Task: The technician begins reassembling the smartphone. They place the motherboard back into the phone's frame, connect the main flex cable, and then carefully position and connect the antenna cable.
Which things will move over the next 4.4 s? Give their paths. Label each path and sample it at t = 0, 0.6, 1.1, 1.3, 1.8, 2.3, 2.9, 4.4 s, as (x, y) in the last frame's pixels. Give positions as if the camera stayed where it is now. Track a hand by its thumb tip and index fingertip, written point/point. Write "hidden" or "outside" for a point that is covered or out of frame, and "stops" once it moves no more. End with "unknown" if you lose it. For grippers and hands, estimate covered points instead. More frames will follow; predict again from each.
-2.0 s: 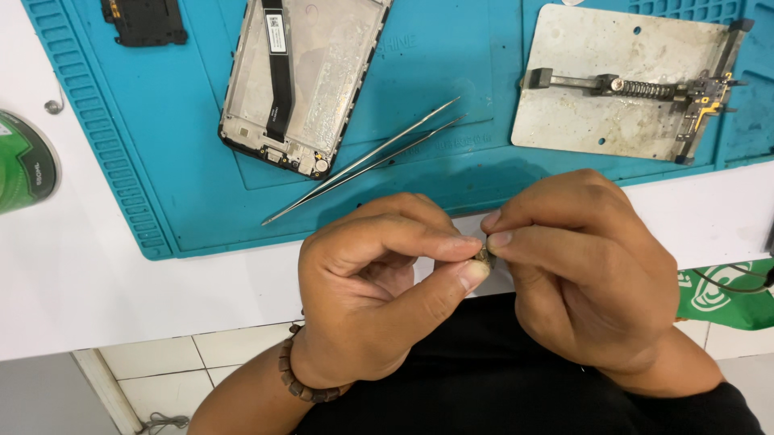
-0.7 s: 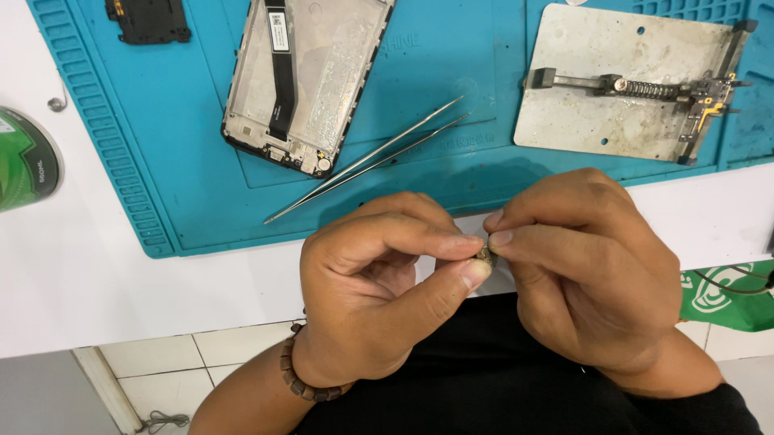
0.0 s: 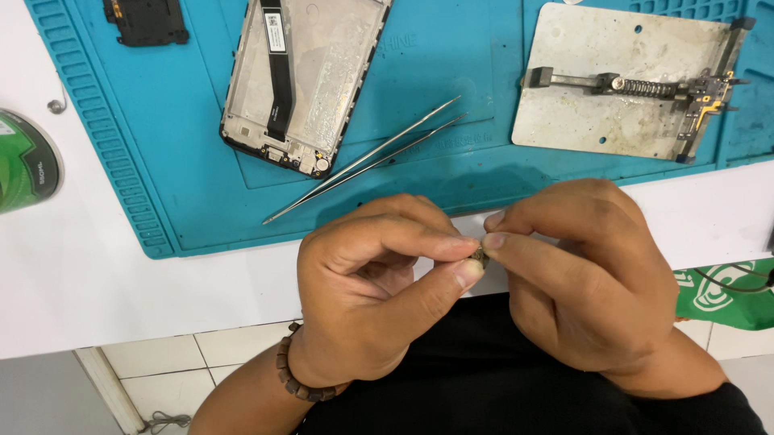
right hand: (523, 233)/(496, 241) (519, 245)/(492, 244) (518, 235)/(495, 236) (514, 226)/(507, 234) (511, 233)/(503, 243) (506, 233)/(503, 243) (506, 231)/(505, 243) (511, 227)/(505, 246)

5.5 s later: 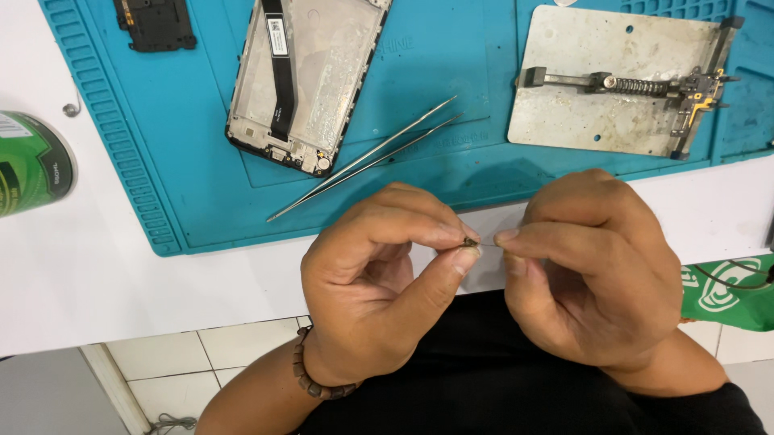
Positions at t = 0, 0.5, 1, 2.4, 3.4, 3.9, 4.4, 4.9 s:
thin metal blade: (490, 245) (487, 246) (488, 248) (479, 244) (482, 244) (483, 245) (490, 217) (483, 248)
left hand: (471, 252)/(455, 242) (473, 251)/(454, 247) (468, 252)/(455, 250) (464, 249)/(452, 249) (468, 255)/(450, 250) (467, 252)/(450, 251) (469, 258)/(453, 260) (468, 253)/(451, 252)
right hand: (517, 246)/(512, 236) (507, 246)/(507, 233) (509, 249)/(509, 236) (493, 251)/(498, 238) (505, 248)/(506, 237) (503, 250)/(504, 236) (508, 225)/(513, 218) (504, 255)/(505, 241)

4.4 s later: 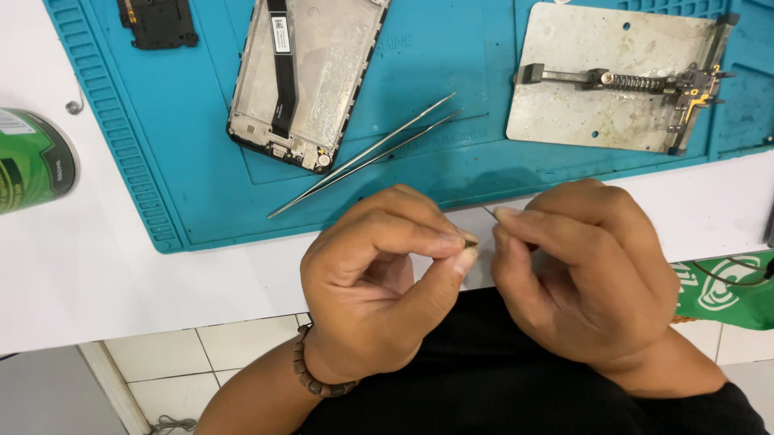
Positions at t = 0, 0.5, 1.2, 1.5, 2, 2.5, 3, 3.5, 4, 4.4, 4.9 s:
thin metal blade: (490, 211) (483, 242) (480, 238) (496, 221) (484, 238) (479, 219) (483, 239) (481, 240) (493, 227) (483, 240) (482, 241)
right hand: (507, 220)/(513, 212) (504, 249)/(505, 235) (497, 240)/(498, 228) (514, 225)/(516, 221) (503, 245)/(503, 233) (498, 232)/(499, 218) (507, 246)/(507, 234) (505, 247)/(503, 233) (513, 245)/(517, 226) (509, 248)/(508, 234) (500, 246)/(501, 230)

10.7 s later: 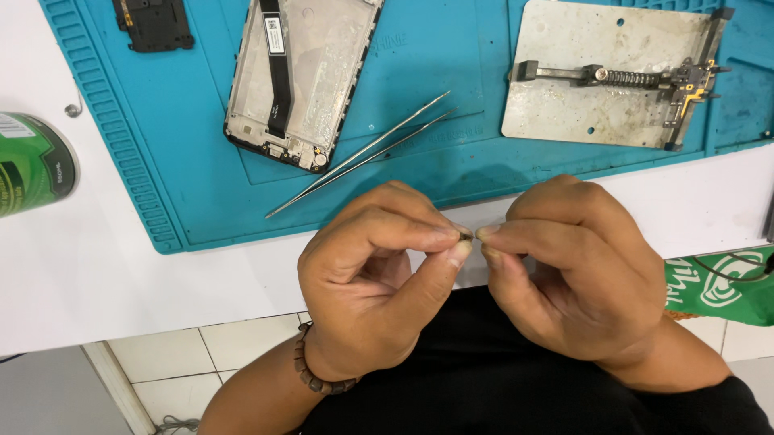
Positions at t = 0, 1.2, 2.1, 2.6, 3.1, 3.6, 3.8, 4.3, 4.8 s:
right hand: (493, 246)/(496, 231) (493, 245)/(495, 230) (503, 237)/(502, 227) (503, 237)/(502, 227) (505, 239)/(503, 230) (496, 236)/(496, 226) (504, 232)/(504, 220) stops

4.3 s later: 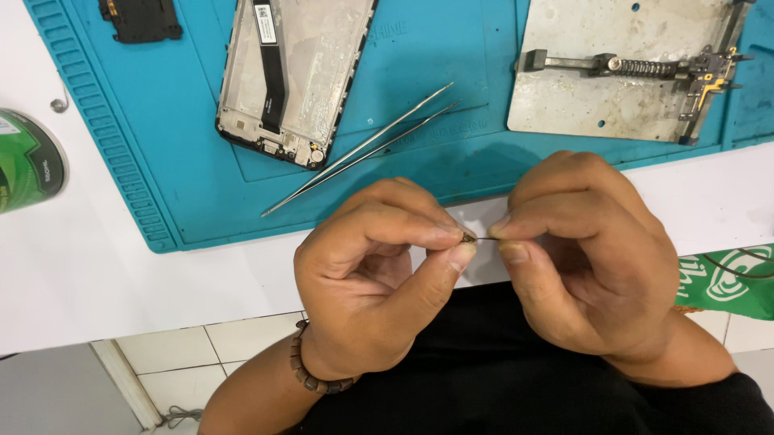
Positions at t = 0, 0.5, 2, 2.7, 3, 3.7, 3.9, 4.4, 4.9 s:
tiny metal phone component: (468, 238) (468, 240) (471, 242) (468, 248) (470, 244) (468, 241) (469, 243) (475, 256) (465, 241)
thin metal blade: (487, 238) (486, 237) (485, 239) (493, 224) (486, 240) (485, 242) (483, 241) (485, 212) (482, 241)
left hand: (467, 248)/(448, 244) (466, 249)/(451, 245) (467, 252)/(452, 249) (467, 261)/(448, 259) (468, 254)/(449, 252) (467, 251)/(449, 253) (467, 251)/(449, 253) (471, 264)/(457, 263) (464, 250)/(446, 250)
right hand: (510, 239)/(506, 227) (510, 233)/(503, 226) (507, 239)/(501, 230) (513, 227)/(516, 222) (504, 238)/(499, 230) (507, 240)/(502, 232) (503, 242)/(501, 231) (499, 219)/(510, 213) (506, 240)/(505, 229)

